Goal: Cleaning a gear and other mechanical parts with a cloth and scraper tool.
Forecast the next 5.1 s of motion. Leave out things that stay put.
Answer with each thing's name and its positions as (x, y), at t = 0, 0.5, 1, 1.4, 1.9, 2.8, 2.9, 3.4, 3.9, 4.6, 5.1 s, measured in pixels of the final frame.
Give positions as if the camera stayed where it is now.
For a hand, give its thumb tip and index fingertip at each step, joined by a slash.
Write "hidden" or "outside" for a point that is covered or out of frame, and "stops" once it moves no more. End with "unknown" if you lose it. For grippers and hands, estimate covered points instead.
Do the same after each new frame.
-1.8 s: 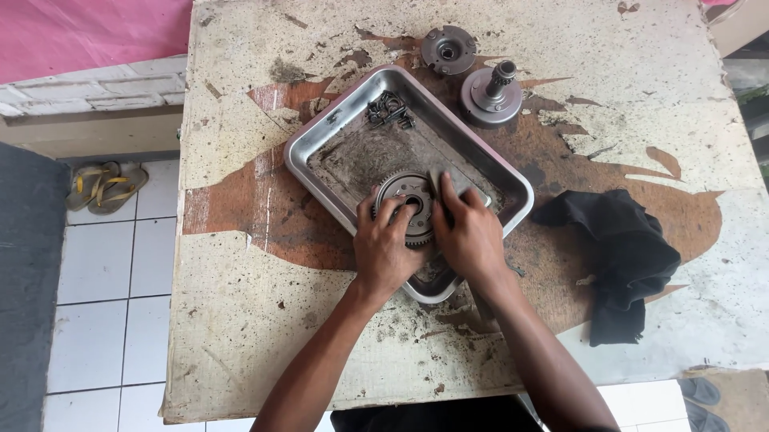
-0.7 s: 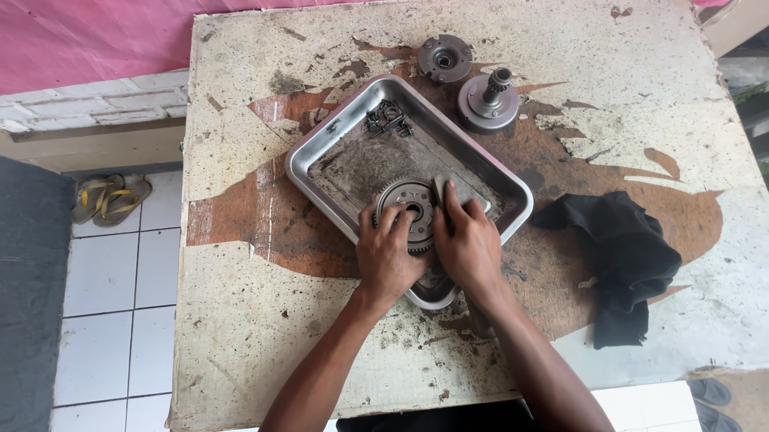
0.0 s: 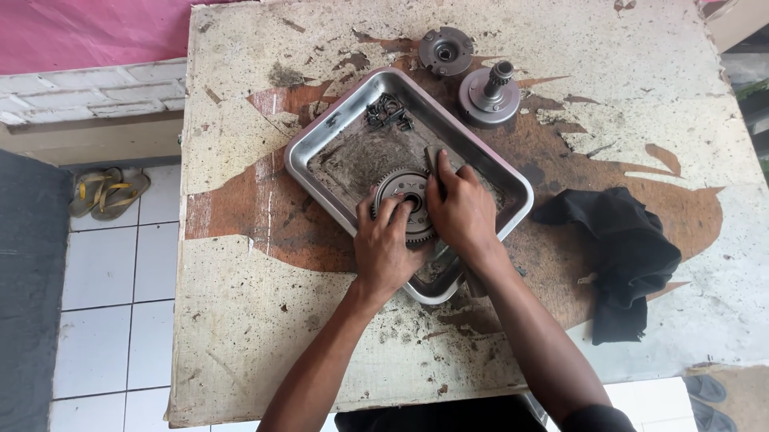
long flat metal scraper: (455, 224) (454, 225) (455, 228) (463, 264) (461, 260) (466, 212) (494, 204) (497, 250) (466, 234) (469, 256) (473, 254)
right hand: (431, 181)/(439, 154) (429, 183)/(438, 156) (431, 187)/(441, 159) (438, 223)/(448, 192) (435, 222)/(446, 192) (436, 169)/(442, 149) (462, 164)/(471, 147) (473, 209)/(480, 178) (441, 195)/(445, 166) (445, 223)/(449, 187) (446, 221)/(449, 186)

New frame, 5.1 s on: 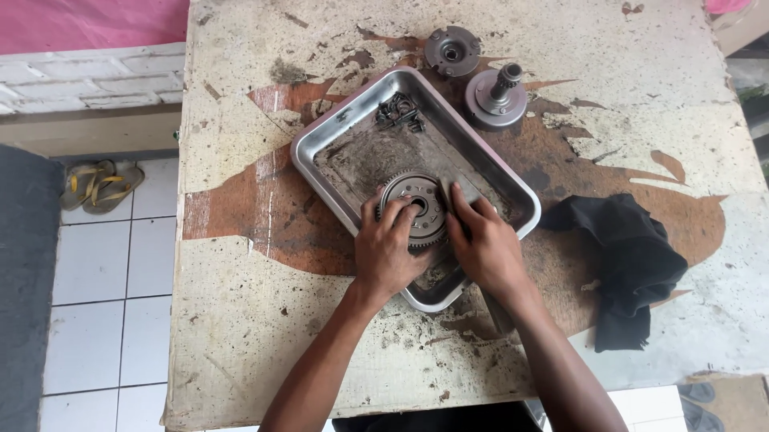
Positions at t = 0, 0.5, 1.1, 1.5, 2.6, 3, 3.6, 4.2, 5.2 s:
long flat metal scraper: (475, 256) (475, 254) (468, 264) (471, 257) (460, 233) (461, 247) (462, 231) (468, 255) (465, 262)
right hand: (448, 222)/(451, 187) (452, 221)/(456, 187) (448, 222)/(454, 189) (453, 218)/(458, 186) (437, 192)/(444, 161) (441, 203)/(450, 173) (443, 192)/(448, 164) (456, 212)/(455, 186) (453, 221)/(452, 191)

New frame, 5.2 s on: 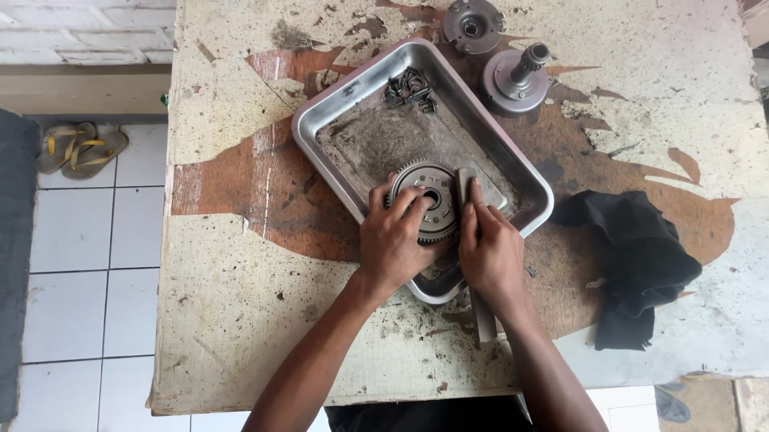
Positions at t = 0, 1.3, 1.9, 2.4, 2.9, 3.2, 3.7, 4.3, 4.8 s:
long flat metal scraper: (476, 254) (482, 256) (516, 219) (477, 241) (476, 216) (488, 251) (482, 238) (475, 211) (475, 210)
left hand: (453, 235)/(431, 204) (450, 237)/(428, 204) (434, 237)/(427, 198) (443, 239)/(428, 200) (433, 239)/(427, 200) stops
right hand: (467, 210)/(468, 179) (476, 209)/(472, 180) (500, 182)/(506, 144) (458, 205)/(466, 167) (452, 173)/(452, 144) (470, 211)/(469, 178) (465, 197)/(465, 169) (454, 168)/(452, 143) (462, 167)/(461, 143)

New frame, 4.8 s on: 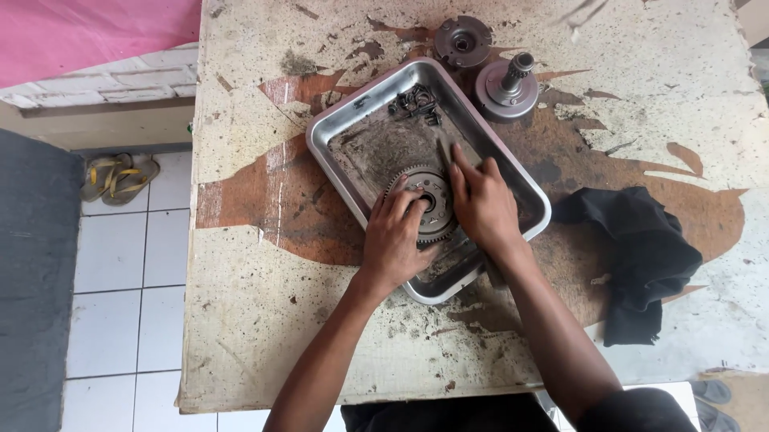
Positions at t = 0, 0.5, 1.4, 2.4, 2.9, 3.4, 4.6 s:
long flat metal scraper: (470, 212) (471, 222) (470, 222) (507, 217) (472, 225) (476, 224) (473, 253)
right hand: (454, 172)/(453, 149) (450, 187)/(453, 155) (447, 183)/(450, 152) (507, 174)/(501, 154) (450, 189)/(453, 159) (456, 189)/(464, 158) (460, 216)/(468, 185)

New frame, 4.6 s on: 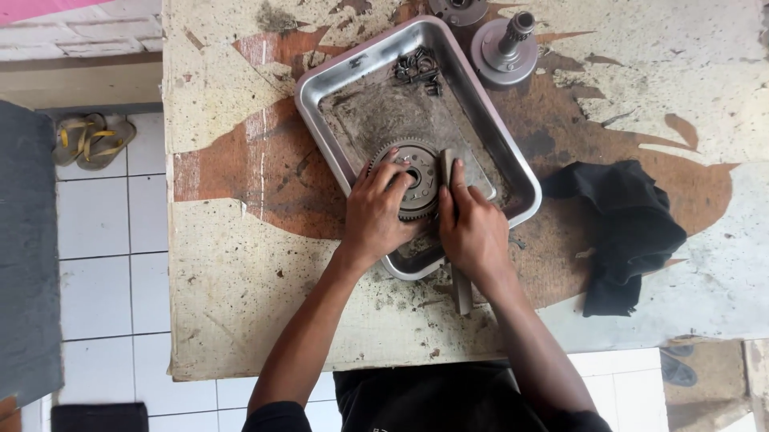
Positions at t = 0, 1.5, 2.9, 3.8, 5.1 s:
long flat metal scraper: (457, 232) (462, 246) (496, 244) (467, 235) (462, 251)
large toothed metal gear: (407, 179) (412, 212) (408, 202) (409, 190) (408, 194)
left hand: (428, 215)/(412, 186) (446, 245)/(417, 218) (435, 235)/(412, 206) (436, 229)/(414, 195) (436, 228)/(411, 198)
right hand: (445, 194)/(453, 160) (442, 207)/(449, 172) (475, 205)/(480, 170) (442, 198)/(447, 164) (446, 211)/(450, 180)

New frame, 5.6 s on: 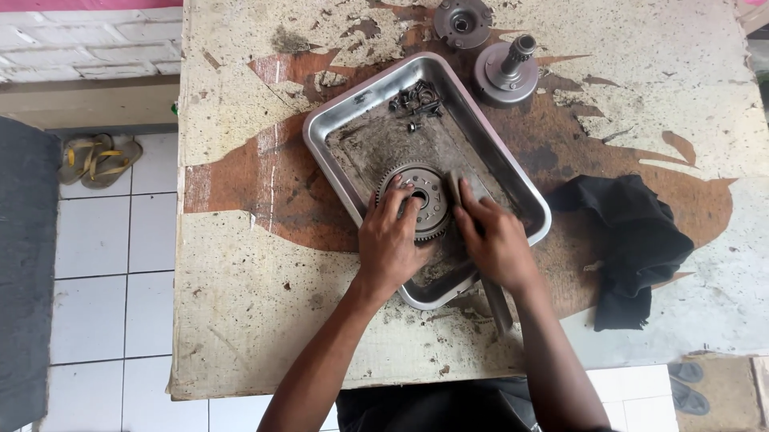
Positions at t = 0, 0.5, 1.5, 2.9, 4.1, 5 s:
long flat metal scraper: (478, 251) (479, 264) (478, 238) (476, 228) (469, 242) (467, 246)
right hand: (456, 215)/(456, 185) (456, 229)/(458, 195) (457, 198)/(458, 167) (453, 191)/(453, 163) (448, 197)/(453, 167) (450, 205)/(458, 174)

